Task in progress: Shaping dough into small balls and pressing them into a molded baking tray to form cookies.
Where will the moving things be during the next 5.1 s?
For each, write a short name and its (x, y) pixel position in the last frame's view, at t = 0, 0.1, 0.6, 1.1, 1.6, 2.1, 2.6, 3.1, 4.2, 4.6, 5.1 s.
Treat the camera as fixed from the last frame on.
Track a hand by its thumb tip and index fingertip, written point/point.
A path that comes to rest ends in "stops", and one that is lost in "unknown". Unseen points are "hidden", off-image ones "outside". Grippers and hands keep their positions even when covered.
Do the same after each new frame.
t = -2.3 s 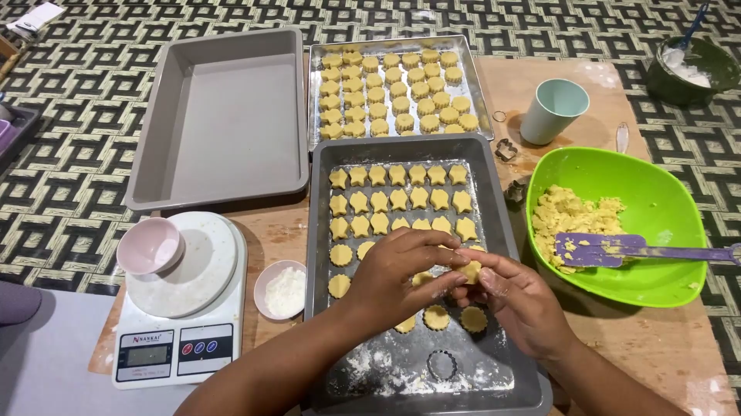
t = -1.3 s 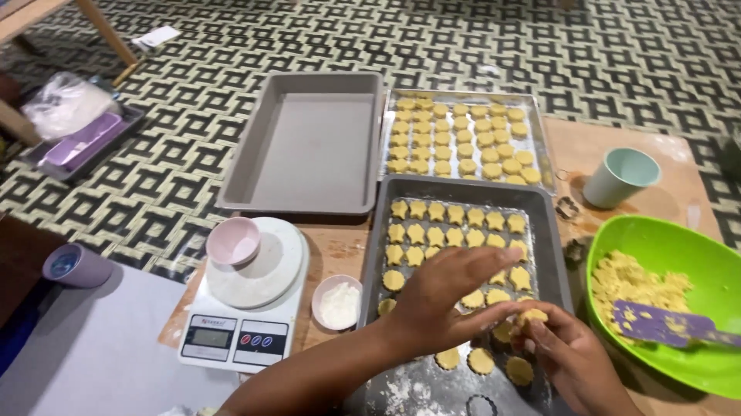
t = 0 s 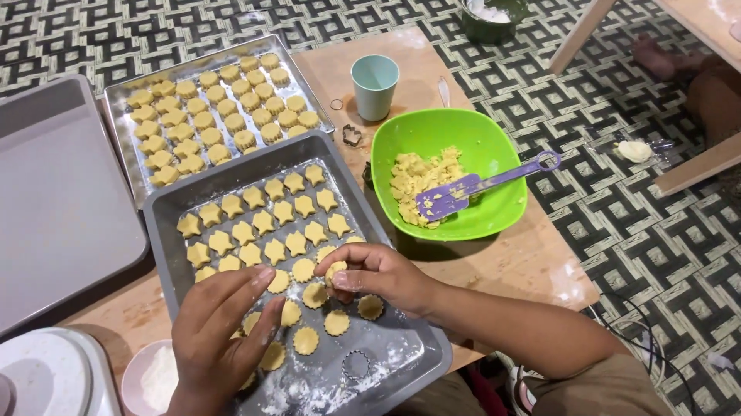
small round piece of yellow dough: (336, 272) (336, 272) (337, 272) (338, 272) (337, 274) (333, 273) (339, 364) stops
left hand: (280, 304)/(266, 277) (281, 302)/(266, 277) (282, 301)/(268, 274) (283, 299)/(269, 274) (282, 298)/(269, 274) (279, 291)/(274, 274) (280, 290)/(271, 271) (283, 289)/(274, 272) outside/(337, 360) outside/(329, 361) outside/(335, 369)
right hand: (335, 279)/(319, 272) (336, 279)/(319, 272) (337, 278)/(320, 273) (337, 279)/(320, 274) (337, 279)/(320, 274) (336, 272)/(322, 258) (343, 368)/(323, 364) (347, 371)/(334, 362) (380, 400)/(356, 357) (385, 401)/(354, 352) (366, 404)/(345, 369)

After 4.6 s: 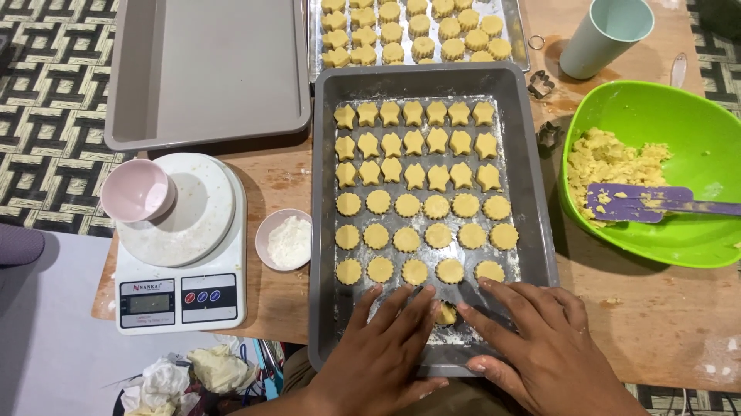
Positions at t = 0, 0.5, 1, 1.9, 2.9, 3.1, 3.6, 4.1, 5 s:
left hand: (448, 383)/(439, 304) (445, 381)/(434, 312) (442, 380)/(432, 311) (430, 385)/(433, 312) (434, 382)/(433, 312) (436, 380)/(430, 314) (435, 381)/(432, 312) (436, 383)/(426, 319) (434, 382)/(432, 317)
right hand: (473, 366)/(463, 308) (454, 359)/(442, 317) (446, 362)/(434, 312) (448, 370)/(437, 318) (448, 363)/(440, 311) (457, 367)/(446, 313) (447, 372)/(435, 318) (457, 373)/(443, 323) (445, 365)/(436, 314)

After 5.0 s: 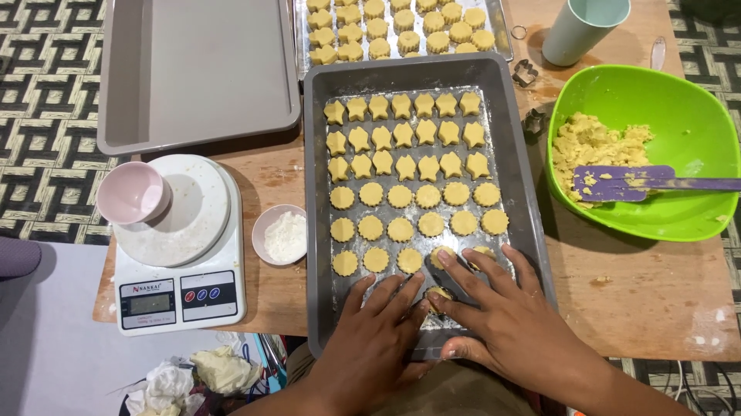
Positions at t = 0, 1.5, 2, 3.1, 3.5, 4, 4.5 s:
left hand: (433, 366)/(428, 303) (430, 337)/(434, 305) (421, 336)/(437, 311) (416, 350)/(441, 323) (420, 345)/(445, 323) (425, 354)/(441, 318) (432, 348)/(437, 313)
right hand: (442, 348)/(431, 300) (466, 311)/(450, 279) stops

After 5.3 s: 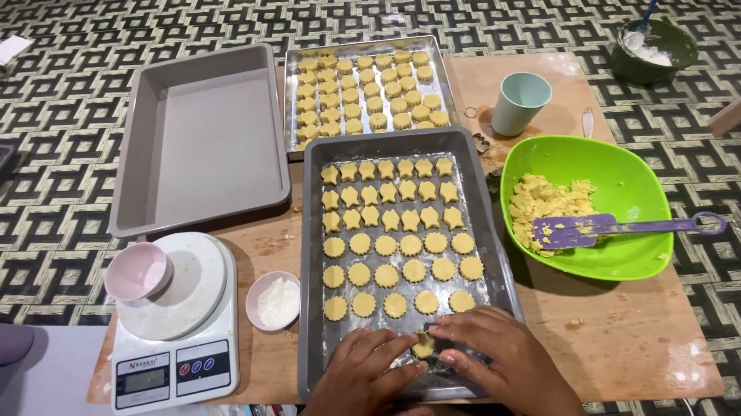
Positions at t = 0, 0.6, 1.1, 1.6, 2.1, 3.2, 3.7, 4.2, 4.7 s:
left hand: (427, 412)/(424, 364) (430, 403)/(418, 358) (426, 397)/(412, 346) (408, 362)/(402, 335) (415, 361)/(405, 339) outside/(422, 342) outside/(426, 346) (426, 413)/(424, 353) (423, 407)/(417, 349)
right hand: (445, 357)/(431, 329) (448, 340)/(435, 314) (445, 340)/(432, 316) (437, 361)/(419, 330) (442, 361)/(430, 332) (546, 232)/(548, 219) (581, 206)/(581, 191) (535, 200)/(537, 175) (561, 180)/(566, 169)

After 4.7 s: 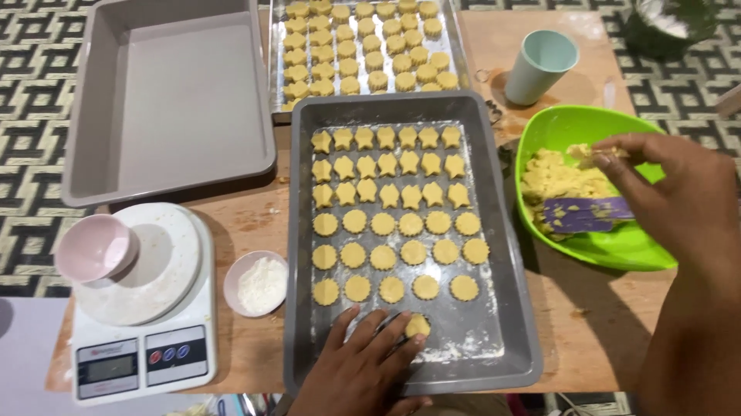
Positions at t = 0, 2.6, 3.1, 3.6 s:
left hand: (426, 402)/(420, 339) (403, 386)/(417, 343) stops

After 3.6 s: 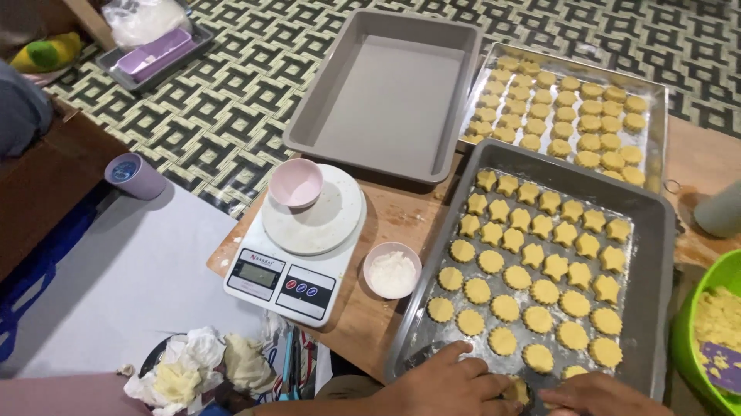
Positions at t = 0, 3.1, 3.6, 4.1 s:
right hand: (558, 390)/(567, 388) outside unknown

